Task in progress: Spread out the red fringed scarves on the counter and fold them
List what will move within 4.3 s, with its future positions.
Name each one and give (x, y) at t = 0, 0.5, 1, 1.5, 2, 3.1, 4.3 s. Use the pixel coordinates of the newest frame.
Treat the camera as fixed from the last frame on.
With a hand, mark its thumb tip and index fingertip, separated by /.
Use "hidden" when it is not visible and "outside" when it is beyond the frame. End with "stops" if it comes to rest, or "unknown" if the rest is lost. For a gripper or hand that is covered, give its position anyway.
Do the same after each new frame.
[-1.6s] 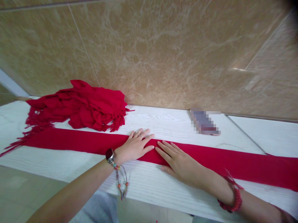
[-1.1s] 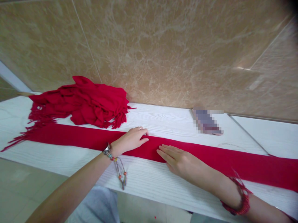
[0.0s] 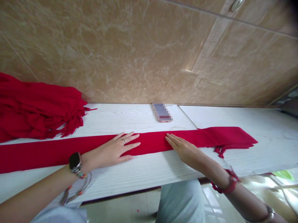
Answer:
red fringed scarf folded into a long strip: (144, 143) (142, 143) (152, 137) (153, 138) (154, 137) (145, 143) (147, 143)
left hand: (131, 155)/(140, 144) (127, 150)/(135, 149) (156, 146)/(164, 147) (156, 151)/(164, 151) (156, 152)/(162, 151) (134, 154)/(143, 154) (138, 158)/(149, 155)
right hand: (175, 146)/(164, 140) (167, 148)/(158, 145) (196, 146)/(186, 139) (194, 147)/(184, 141) (182, 152)/(173, 147) (168, 154)/(162, 149) (160, 158)/(154, 145)

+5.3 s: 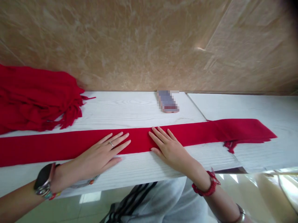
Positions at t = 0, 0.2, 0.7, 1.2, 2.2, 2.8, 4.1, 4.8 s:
red fringed scarf folded into a long strip: (140, 140) (132, 141) (121, 142) (119, 143) (122, 146) (125, 143) (117, 146) (118, 144)
left hand: (121, 156)/(131, 143) (109, 156)/(119, 143) (70, 156)/(98, 145) (71, 163)/(95, 153) (22, 176)/(54, 162) outside/(14, 149) outside outside
right hand: (151, 148)/(148, 134) (147, 151)/(140, 140) (133, 150)/(126, 147) (132, 157)/(122, 151) (93, 162)/(85, 159) (77, 177)/(69, 162) (31, 164)/(20, 160) (25, 169)/(7, 167)

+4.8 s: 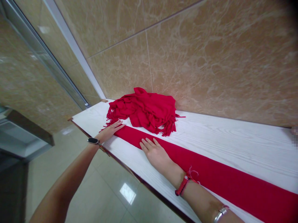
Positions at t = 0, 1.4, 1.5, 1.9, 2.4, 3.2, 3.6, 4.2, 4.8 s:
red fringed scarf folded into a long strip: (210, 172) (222, 178) (224, 178) (225, 180) (219, 172) (214, 169) (207, 166) (221, 173) (232, 175)
right hand: (147, 150)/(140, 143) (147, 163)/(144, 149) (151, 169)/(148, 152) (163, 166)/(162, 150) (235, 192)/(230, 165) (246, 195)/(232, 167) (221, 190)/(210, 169) (191, 174)/(186, 169) (208, 193)/(197, 170)

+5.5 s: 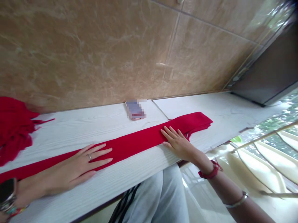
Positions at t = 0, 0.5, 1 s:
left hand: (98, 170)/(113, 160) (138, 133)/(136, 132) (142, 133)/(142, 131)
right hand: (163, 143)/(161, 131) (158, 142)/(154, 141) (157, 142)/(144, 142)

